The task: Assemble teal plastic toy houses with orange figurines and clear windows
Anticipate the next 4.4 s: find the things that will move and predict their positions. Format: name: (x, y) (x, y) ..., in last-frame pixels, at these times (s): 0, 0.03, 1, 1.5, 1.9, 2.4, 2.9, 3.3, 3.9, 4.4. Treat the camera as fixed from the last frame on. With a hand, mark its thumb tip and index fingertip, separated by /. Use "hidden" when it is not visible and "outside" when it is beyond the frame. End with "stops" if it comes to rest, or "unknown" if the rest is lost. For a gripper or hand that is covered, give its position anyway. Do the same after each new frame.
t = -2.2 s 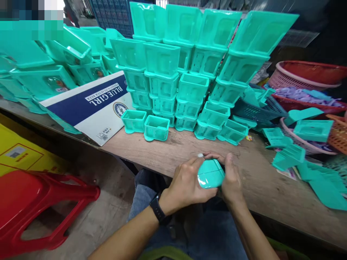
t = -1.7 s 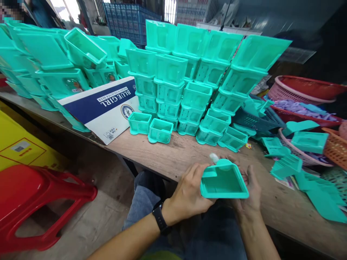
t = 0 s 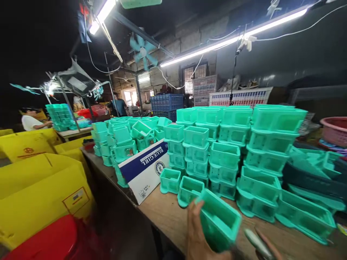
teal toy house: (218, 219) (202, 206) (175, 168) stops
left hand: (214, 231)/(198, 200) (207, 220)/(187, 192) unknown

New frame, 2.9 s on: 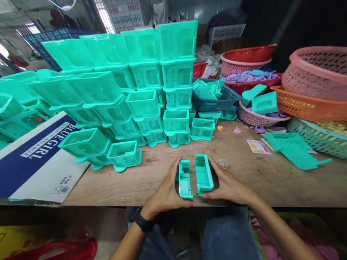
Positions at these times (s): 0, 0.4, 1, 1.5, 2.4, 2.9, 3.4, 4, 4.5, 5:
teal house half with inner block: (185, 179) (178, 185) (178, 185) (178, 186) (178, 187) (179, 188) (177, 187) (174, 187) (174, 186) (178, 184)
teal house half: (204, 174) (193, 182) (194, 182) (194, 182) (194, 180) (194, 180) (191, 180) (187, 187) (187, 190) (182, 186)
left hand: (198, 209)/(180, 156) (194, 213)/(174, 164) (195, 210)/(175, 165) (194, 210)/(175, 166) (194, 214)/(173, 166) (194, 215)/(173, 166) (193, 218)/(175, 166) (186, 218)/(171, 165) (196, 216)/(172, 175) (181, 217)/(171, 176)
right hand: (202, 197)/(204, 152) (191, 212)/(189, 159) (192, 214)/(188, 159) (195, 215)/(188, 158) (193, 210)/(187, 157) (194, 208)/(187, 157) (191, 207)/(189, 158) (187, 214)/(190, 166) (191, 209)/(196, 175) (196, 165)/(182, 164)

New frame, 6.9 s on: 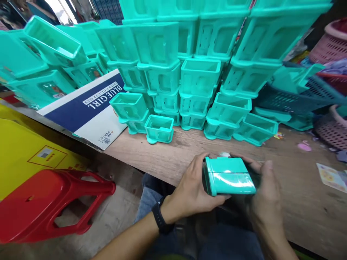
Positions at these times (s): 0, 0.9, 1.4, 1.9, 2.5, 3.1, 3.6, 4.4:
teal house half with inner block: (228, 165) (221, 177) (220, 181) (228, 171) (239, 178) (235, 185) (216, 169) (208, 175)
teal house half: (232, 183) (225, 182) (229, 181) (238, 188) (241, 197) (242, 191) (222, 164) (215, 160)
left hand: (230, 200)/(217, 156) (231, 191)/(229, 165) (232, 191)/(221, 164) (225, 191)/(202, 156) (240, 210)/(242, 174) (246, 206)/(240, 175) (212, 161)/(199, 150) (200, 175)/(189, 156)
right hand: (266, 163)/(231, 155) (228, 173)/(220, 159) (243, 171)/(232, 154) (282, 172)/(242, 162) (277, 182)/(235, 156) (262, 167)/(228, 159) (233, 184)/(232, 160) (229, 168)/(219, 160)

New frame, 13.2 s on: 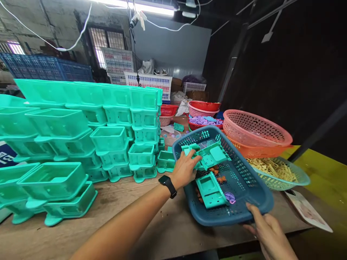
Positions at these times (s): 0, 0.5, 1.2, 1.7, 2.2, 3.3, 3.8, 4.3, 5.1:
blue plastic basket: (221, 176) (222, 171) (224, 165) (222, 166) (216, 160) (223, 160) (204, 107) (184, 119) (177, 132)
bunch of teal house parts: (206, 155) (177, 130) (169, 144) stops
teal house half with rounded tab: (210, 191) (210, 191) (215, 178) (207, 181) (169, 187) (166, 192) (156, 193) (155, 192) (150, 211)
left hand: (193, 169)/(200, 160) (174, 143)/(177, 136) (217, 195)/(218, 171) (200, 185)/(203, 169) (165, 188)/(161, 174) (159, 196)/(156, 180) (149, 198)/(141, 181) (149, 197)/(145, 182) (143, 200)/(140, 208)

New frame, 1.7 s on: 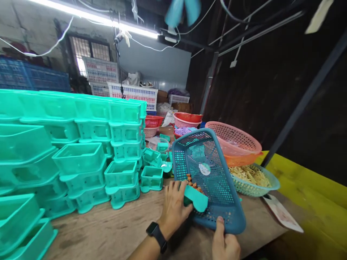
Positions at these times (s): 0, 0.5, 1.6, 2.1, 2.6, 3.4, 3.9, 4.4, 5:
blue plastic basket: (207, 179) (201, 175) (207, 174) (187, 121) (170, 132) (161, 146) stops
teal house half with rounded tab: (194, 197) (153, 210) (147, 218) (135, 221) (131, 220) (122, 253) outside outside outside
left hand: (187, 203)/(189, 184) (149, 211)/(144, 195) (142, 224)/(139, 203) (130, 227)/(120, 207) (129, 227)/(124, 207) (120, 235)/(115, 246) (113, 251)/outside outside/(123, 231) outside/(97, 233)
right hand: (216, 216)/(214, 239) (216, 217)/(210, 240) (224, 207)/(221, 236) (194, 140)/(192, 145) (176, 135)/(174, 137) (145, 237)/(145, 218) (146, 258)/(136, 237) (164, 216)/(161, 207) (216, 228)/(214, 222)

